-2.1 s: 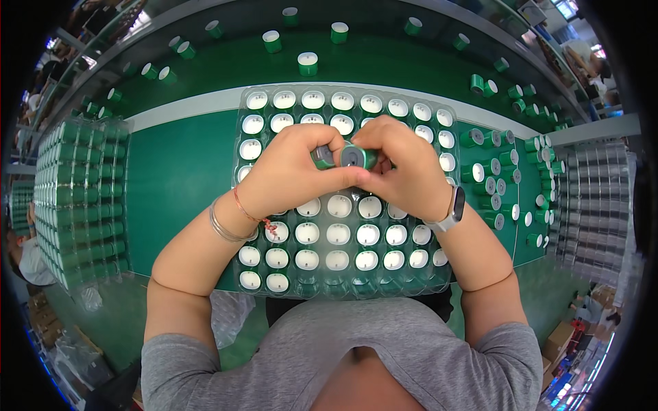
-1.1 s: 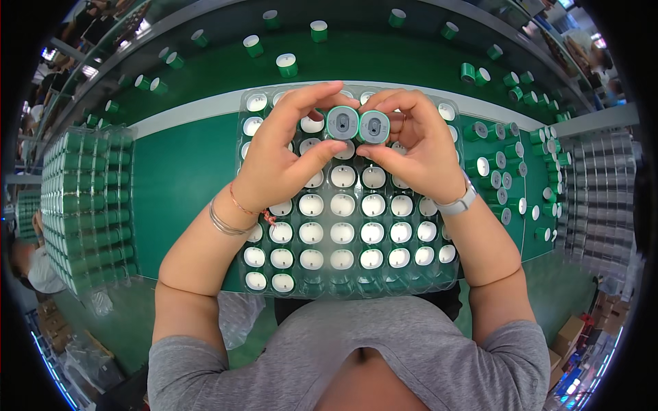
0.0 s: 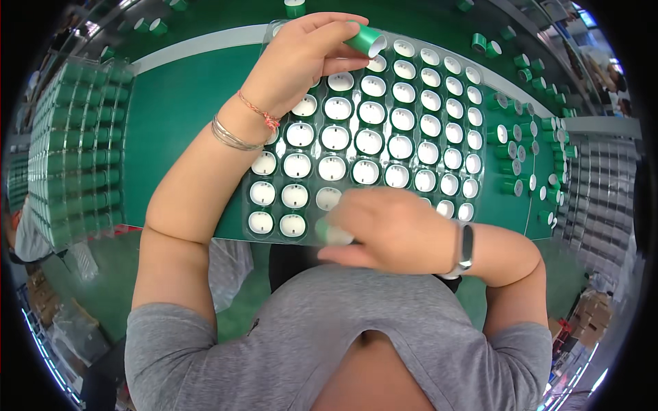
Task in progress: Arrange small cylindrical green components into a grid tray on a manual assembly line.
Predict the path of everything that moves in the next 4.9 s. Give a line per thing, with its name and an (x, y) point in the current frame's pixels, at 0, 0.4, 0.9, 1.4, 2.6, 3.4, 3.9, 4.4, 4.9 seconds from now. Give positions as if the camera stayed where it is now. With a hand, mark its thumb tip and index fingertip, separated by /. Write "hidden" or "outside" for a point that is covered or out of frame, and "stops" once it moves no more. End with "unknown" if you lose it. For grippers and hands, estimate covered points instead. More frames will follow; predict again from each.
green cylindrical component: (365, 40) (367, 48) (372, 148) (350, 236) (355, 228) stops
green cylindrical component: (333, 232) (319, 228) stops
green cylindrical component: hidden hidden hidden hidden (474, 11) (354, 43) (362, 45) (362, 45) (380, 68)
green cylindrical component: hidden hidden hidden hidden (485, 41) (435, 150) (441, 128) (447, 104) (452, 79)
left hand: (353, 25)/(365, 26) (362, 36)/(372, 34) (370, 41)/(379, 52) (361, 43)/(371, 47) (355, 47)/(363, 37) (356, 43)/(358, 34) (364, 43)/(363, 37) (366, 44)/(364, 42) (376, 89)/(387, 51)
right hand: (332, 253)/(338, 220) (338, 198)/(354, 160) (372, 167)/(379, 131) (357, 250)/(350, 230) (479, 18)/(477, 7) (430, 140)/(419, 130) (405, 161)/(407, 156) (414, 163)/(402, 153) (431, 74)/(429, 71)

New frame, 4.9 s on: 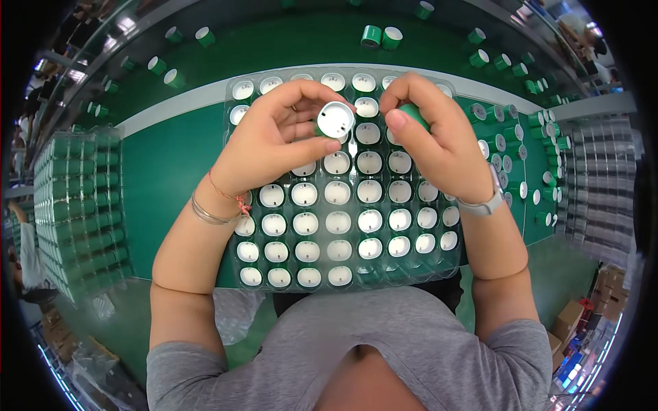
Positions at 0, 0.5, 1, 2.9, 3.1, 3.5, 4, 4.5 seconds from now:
green cylindrical component: (335, 121) (325, 107) (322, 99) (326, 100) (334, 106) (335, 103) (314, 85) (318, 98)
green cylindrical component: (410, 119) (377, 107) (371, 104) (371, 98) (371, 102) (372, 106) (377, 102) (369, 98)
left hand: (334, 145)/(341, 99) (323, 113)/(333, 78) (326, 110)/(333, 76) (329, 117)/(328, 69) (332, 127)/(333, 79) (327, 122)/(338, 81) (305, 91)/(321, 54) (327, 113)/(325, 58)
right hand: (386, 121)/(386, 114) (376, 98)/(366, 88) (373, 111)/(358, 81) (371, 117)/(366, 77) (371, 121)/(361, 82) (367, 127)/(356, 83) (369, 121)/(364, 83) (371, 113)/(369, 74)

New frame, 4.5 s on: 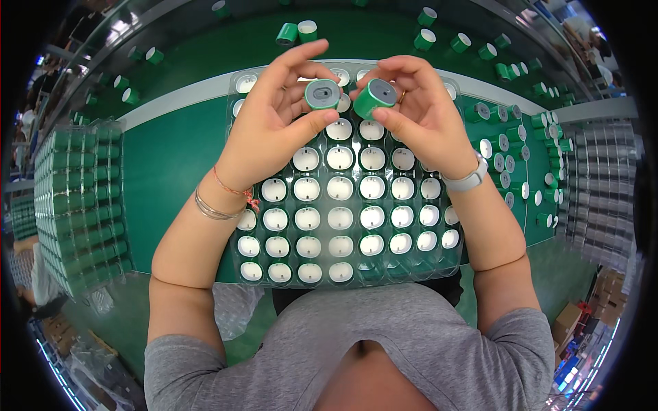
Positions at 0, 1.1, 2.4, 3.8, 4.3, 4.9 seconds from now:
green cylindrical component: (323, 96) (350, 118) (336, 91) (386, 189) (399, 270) (399, 270)
green cylindrical component: (375, 98) (382, 116) (407, 85) (371, 272) stops
left hand: (331, 112)/(330, 55) (333, 127)/(355, 79) (322, 100)/(320, 46) (354, 194)/(378, 127) (350, 164)/(370, 124) (340, 163)/(358, 135)
right hand: (376, 112)/(375, 72) (364, 143)/(380, 98) (393, 108)/(388, 66) (390, 212)/(403, 183) (401, 282)/(391, 256) (497, 63)/(489, 37)

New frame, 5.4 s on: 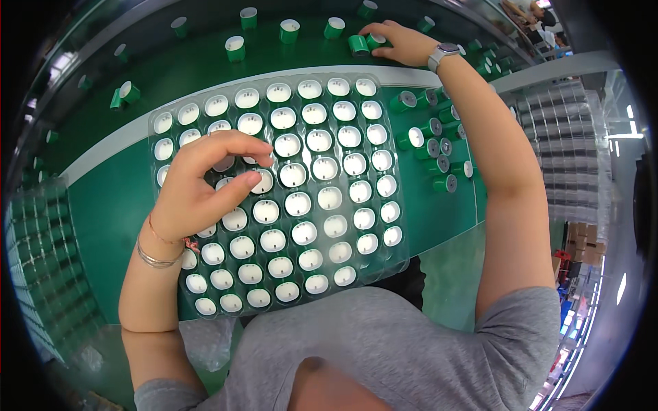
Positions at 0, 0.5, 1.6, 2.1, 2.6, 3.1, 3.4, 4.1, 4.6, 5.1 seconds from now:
green cylindrical component: (375, 42) (357, 68) (248, 139) (258, 146) (259, 147) (255, 151) (250, 146) (246, 161) stops
green cylindrical component: (399, 55) (388, 72) (297, 141) (301, 139) (301, 142) (296, 143) (295, 139) (288, 140) (286, 148) (287, 149)
left hand: (250, 178)/(265, 150) (256, 176)/(260, 136) (254, 161)/(251, 117) (260, 166)/(261, 124) (259, 165)/(261, 128) (256, 147)/(254, 131) (249, 143)/(252, 120) (268, 172)/(264, 129) (273, 180)/(262, 135) (269, 179)/(262, 136)
right hand: (378, 55)/(364, 30) (351, 79)/(345, 45) (295, 161)/(281, 113) (299, 163)/(286, 110) (301, 163)/(285, 118) (290, 151)/(288, 132) (293, 141)/(289, 123) (301, 157)/(272, 122) (294, 167)/(275, 125) (294, 167)/(274, 125)

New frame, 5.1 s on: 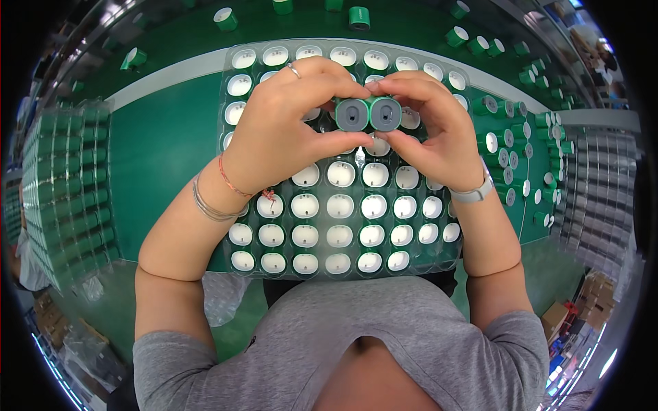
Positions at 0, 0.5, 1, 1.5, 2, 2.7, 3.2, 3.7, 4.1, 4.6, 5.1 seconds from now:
green cylindrical component: (352, 114) (344, 108) (334, 97) (333, 90) (341, 114) (360, 110) (347, 90) (372, 122) (372, 125) (380, 153) (431, 205)
green cylindrical component: (385, 113) (389, 108) (391, 97) (421, 93) (391, 129) (396, 126) (392, 94) (427, 141) (430, 260) (424, 259) (424, 259)
left hand: (356, 139)/(363, 93) (358, 139)/(364, 89) (356, 117)/(367, 79) (344, 98)/(342, 61) (351, 156)/(332, 89) (356, 132)/(370, 85) (332, 95)/(331, 26) (356, 130)/(379, 67) (359, 123)/(370, 88) (358, 150)/(373, 117) (360, 167)/(378, 128)
right hand: (384, 134)/(379, 85) (391, 129)/(389, 75) (395, 116)/(393, 75) (447, 90)/(405, 50) (406, 105)/(365, 97) (412, 106)/(368, 93) (394, 111)/(379, 59) (420, 160)/(418, 106) (416, 264)/(432, 246) (412, 241)/(437, 215) (424, 212)/(435, 184)

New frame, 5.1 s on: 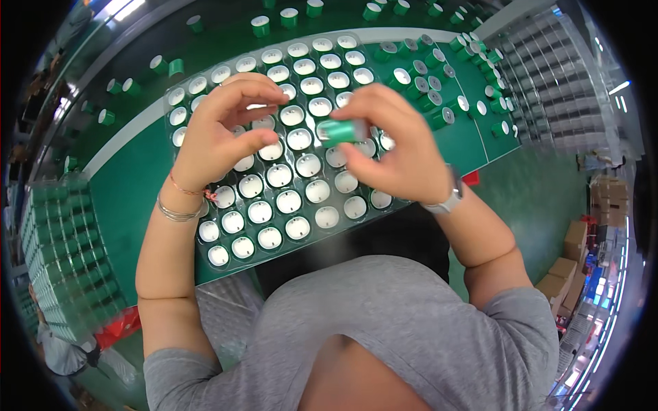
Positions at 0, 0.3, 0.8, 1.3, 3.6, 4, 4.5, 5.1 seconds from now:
green cylindrical component: (341, 132) (419, 188) (408, 186) (408, 186) hidden hidden hidden hidden
clear grid tray of green components: (290, 155) (290, 155) (290, 155) (290, 155) (144, 222) (161, 196) stops
empty clear plastic grid tray: hidden hidden hidden hidden (215, 316) (204, 348) outside (239, 151)
left hand: (278, 133)/(279, 97) (274, 123)/(278, 106) (275, 126)/(277, 112) (269, 121)/(273, 109) (242, 295)/(230, 305) (224, 336)/(220, 342) outside (209, 335)/(216, 314)
right hand: (352, 149)/(344, 118) (419, 199)/(409, 176) (401, 221)/(391, 170) (404, 27)/outside (245, 196)/(220, 157) (258, 192)/(246, 157) (386, 131)/(387, 106) (489, 106)/(490, 97)

